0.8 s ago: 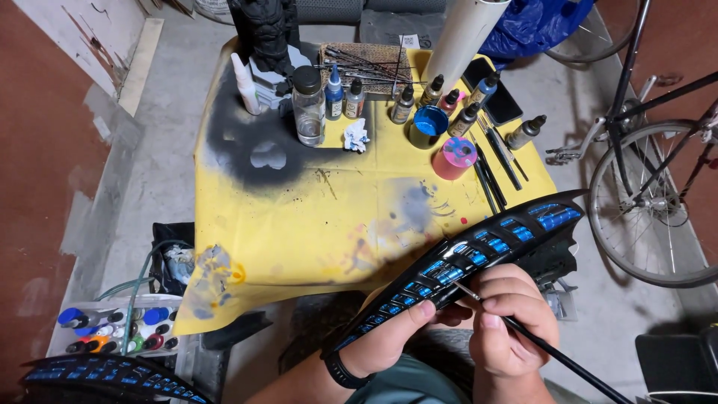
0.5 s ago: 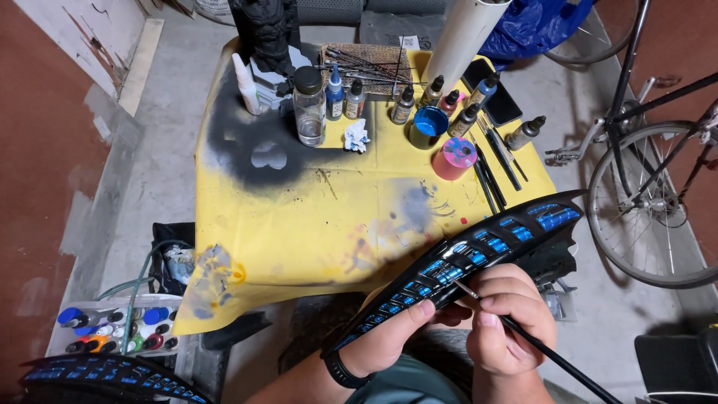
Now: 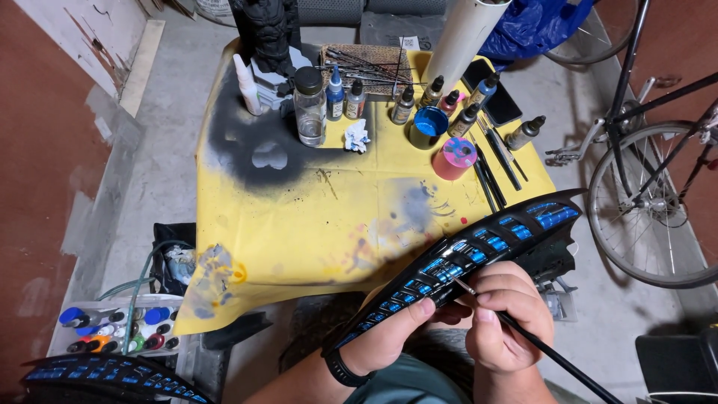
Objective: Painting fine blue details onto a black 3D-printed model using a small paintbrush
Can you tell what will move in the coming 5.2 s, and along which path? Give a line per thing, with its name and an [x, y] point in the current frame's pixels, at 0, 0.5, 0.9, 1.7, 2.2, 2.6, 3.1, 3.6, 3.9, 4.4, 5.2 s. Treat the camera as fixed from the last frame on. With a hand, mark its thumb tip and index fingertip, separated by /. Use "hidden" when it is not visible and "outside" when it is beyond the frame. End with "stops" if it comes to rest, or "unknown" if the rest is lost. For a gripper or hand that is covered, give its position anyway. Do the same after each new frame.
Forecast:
black wing-shaped model with blue details: [460, 259] [461, 261] [460, 259] [457, 262] [453, 281] stops
small black paintbrush: [535, 341] [539, 342] [533, 342] [544, 348] [525, 358] [522, 361] [519, 362] [517, 361] [517, 361] [513, 362] [599, 357]
left hand: [447, 395]/[473, 383] [435, 301]/[462, 293] [434, 302]/[458, 288] [433, 308]/[449, 295] [432, 319]/[438, 310] [433, 322]/[444, 314] [431, 321]/[439, 312] [431, 320]/[444, 310] [432, 320]/[450, 313] [432, 320]/[444, 312] [426, 317]/[447, 322]
right hand: [483, 305]/[482, 299] [486, 306]/[486, 303] [481, 307]/[480, 301] [500, 327]/[498, 317] [497, 346]/[495, 338] [491, 337]/[488, 332] [485, 338]/[482, 331] [484, 337]/[482, 330] [483, 337]/[481, 330] [480, 340]/[477, 333] [555, 335]/[555, 330]

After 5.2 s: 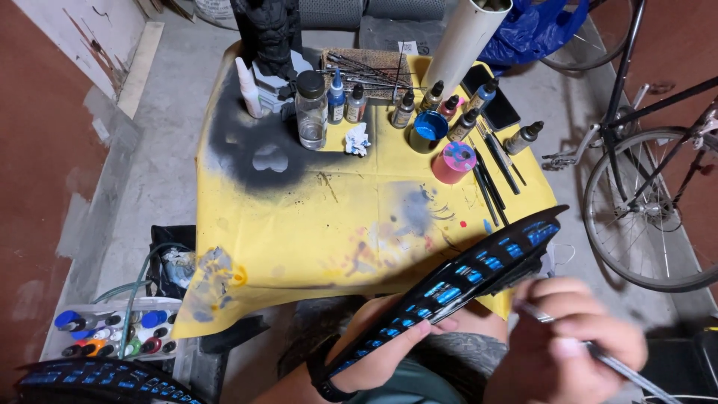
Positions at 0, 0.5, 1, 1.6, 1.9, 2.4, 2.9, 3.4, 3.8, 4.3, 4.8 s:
black wing-shaped model with blue details: [454, 283] [393, 280] [383, 275] [389, 266] [417, 270] [425, 276] stops
small black paintbrush: [600, 355] [548, 150] [530, 152] [601, 201] [503, 337] stops
left hand: [428, 317]/[448, 322] [365, 319]/[390, 321] [358, 309]/[387, 313] [367, 303]/[392, 305] [391, 310]/[396, 306] [399, 318]/[397, 321] [400, 318]/[399, 319] [401, 318]/[398, 320] [400, 317]/[399, 317] [400, 317]/[397, 319] [400, 316]/[402, 313]
right hand: [557, 334]/[556, 329] [514, 154]/[506, 152] [499, 155]/[492, 154] [551, 196]/[561, 191] [464, 325]/[467, 315] [450, 323]/[455, 318] [450, 322]/[452, 316] stops

